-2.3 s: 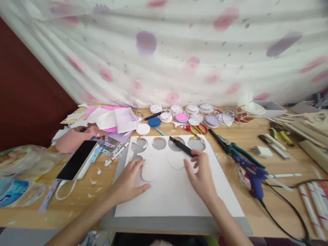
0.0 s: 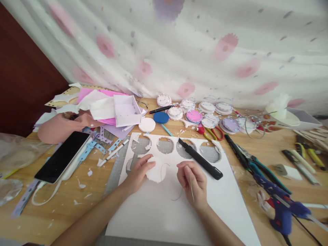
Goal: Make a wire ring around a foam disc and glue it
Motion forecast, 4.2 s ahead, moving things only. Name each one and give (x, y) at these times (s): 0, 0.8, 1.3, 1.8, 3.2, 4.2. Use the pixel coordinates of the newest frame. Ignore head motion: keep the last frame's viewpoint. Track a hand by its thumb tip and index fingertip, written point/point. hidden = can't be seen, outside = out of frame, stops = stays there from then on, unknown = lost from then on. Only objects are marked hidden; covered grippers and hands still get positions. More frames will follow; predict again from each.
white foam disc: (156, 169) (152, 165) (155, 168) (155, 169) (156, 178) (154, 179)
thin silver wire loop: (192, 188) (181, 192) (187, 206) hidden (168, 203) (156, 216)
left hand: (156, 161)/(156, 163) (152, 159)/(158, 158) (149, 164)/(161, 158) (161, 166)/(158, 160) (157, 166)/(169, 174) (158, 173)/(167, 176)
right hand: (186, 167)/(178, 167) (180, 175)/(173, 171) (180, 171)/(174, 170) (186, 169)/(178, 170) (174, 180)/(166, 172) (166, 177)/(165, 178)

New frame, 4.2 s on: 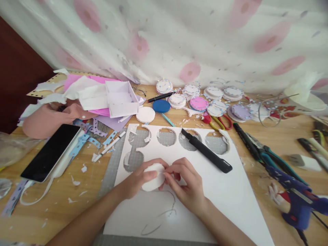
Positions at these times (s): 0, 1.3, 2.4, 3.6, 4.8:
white foam disc: (153, 177) (145, 169) (152, 185) (159, 176) (150, 164)
thin silver wire loop: (156, 219) (156, 189) (172, 215) (167, 203) (153, 186)
left hand: (158, 171)/(168, 173) (144, 157)/(159, 166) (160, 173)/(171, 184) (153, 155)/(170, 162) (149, 149)/(158, 151)
right hand: (167, 173)/(166, 175) (177, 168)/(177, 179) (176, 169)/(177, 180) (173, 171)/(173, 179) (162, 172)/(155, 156)

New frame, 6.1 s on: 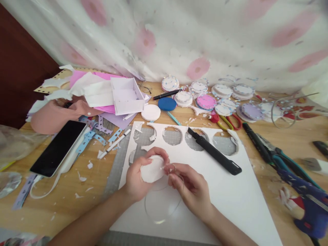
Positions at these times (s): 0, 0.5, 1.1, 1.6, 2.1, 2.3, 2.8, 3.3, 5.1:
white foam disc: (152, 169) (156, 172) (158, 177) (155, 177) (156, 180) (155, 179) (157, 184) (160, 179) (139, 145)
thin silver wire loop: (163, 195) (164, 189) (164, 189) (157, 187) (154, 200) (152, 201) (155, 211) (163, 206) (160, 235)
left hand: (153, 159)/(164, 158) (160, 158)/(165, 165) (164, 161)/(171, 167) (163, 163)/(167, 173) (163, 168)/(172, 167) (161, 168)/(169, 163) (167, 174)/(176, 165) (164, 166)/(176, 162) (127, 137)/(142, 127)
right hand: (171, 176)/(168, 169) (173, 172)/(168, 166) (172, 169)/(167, 165) (178, 163)/(172, 162) (176, 168)/(177, 166) (171, 172)/(171, 172) (167, 177)/(170, 180) (171, 171)/(176, 177) outside/(162, 234)

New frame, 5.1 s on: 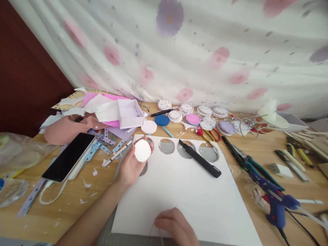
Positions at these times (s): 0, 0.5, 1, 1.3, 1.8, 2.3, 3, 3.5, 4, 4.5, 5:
white foam disc: (142, 150) (144, 153) (152, 160) (158, 162) (159, 161) (163, 168) stops
thin silver wire loop: (158, 230) (171, 159) stops
blue hot glue gun: (273, 195) (273, 195) (274, 194) (294, 186) (200, 164) (199, 168) (197, 169) (197, 168) (197, 170) stops
left hand: (134, 144)/(144, 137) (135, 147)/(147, 139) (145, 164)/(154, 146) (156, 172)/(159, 150) (157, 174)/(159, 150) (162, 192)/(163, 155) (160, 196)/(163, 157) stops
right hand: outside/(160, 221) (235, 185)/(234, 179) (255, 196)/(270, 213) (256, 183)/(266, 197) (191, 167)/(198, 179) (190, 172)/(194, 169) (188, 171)/(193, 172) (187, 171)/(194, 175) (187, 171)/(191, 169) (187, 170)/(190, 172) (188, 172)/(190, 173)

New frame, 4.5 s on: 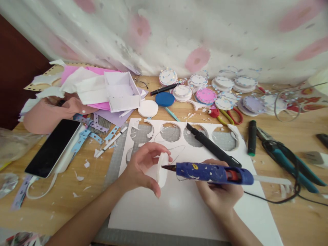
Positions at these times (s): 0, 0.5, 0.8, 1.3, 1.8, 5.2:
white foam disc: (162, 169) (162, 169) (161, 168) (161, 166) (160, 165) (151, 157)
blue hot glue gun: (213, 174) (213, 177) (212, 179) (211, 182) (211, 183) (226, 171)
left hand: (157, 207)/(163, 152) (156, 205)/(162, 151) (157, 204)/(161, 151) (157, 201)/(161, 149) (157, 198)/(160, 149) (128, 171)/(149, 135)
right hand: (197, 168)/(201, 171) (198, 171)/(201, 173) (198, 173)/(202, 173) (198, 175)/(201, 175) (198, 176)/(202, 177) (200, 162)/(210, 165)

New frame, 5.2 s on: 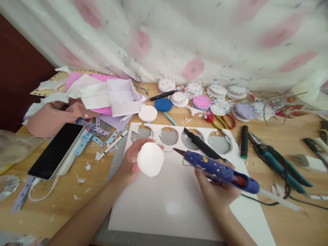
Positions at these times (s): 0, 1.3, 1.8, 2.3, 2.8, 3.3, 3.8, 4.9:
white foam disc: (151, 159) (129, 150) (131, 153) (134, 159) (133, 168) (133, 170) (133, 162) (158, 176)
thin silver wire loop: (170, 150) (170, 150) (161, 144) (181, 151) (177, 160) (177, 191) (178, 184) (188, 187)
blue hot glue gun: (218, 171) (300, 204) stops
left hand: (130, 171)/(149, 139) (107, 149)/(137, 136) (109, 150)/(138, 137) (109, 156)/(141, 142) (102, 166)/(141, 142) (105, 164)/(145, 152) (105, 157)/(143, 144) (144, 191)/(166, 161)
right hand: (196, 164)/(205, 167) (253, 227)/(250, 210) (168, 144)/(168, 134) (185, 144)/(184, 144) (170, 161)/(172, 161) (174, 173)/(170, 174) (184, 169)/(177, 165) (183, 169)/(175, 162)

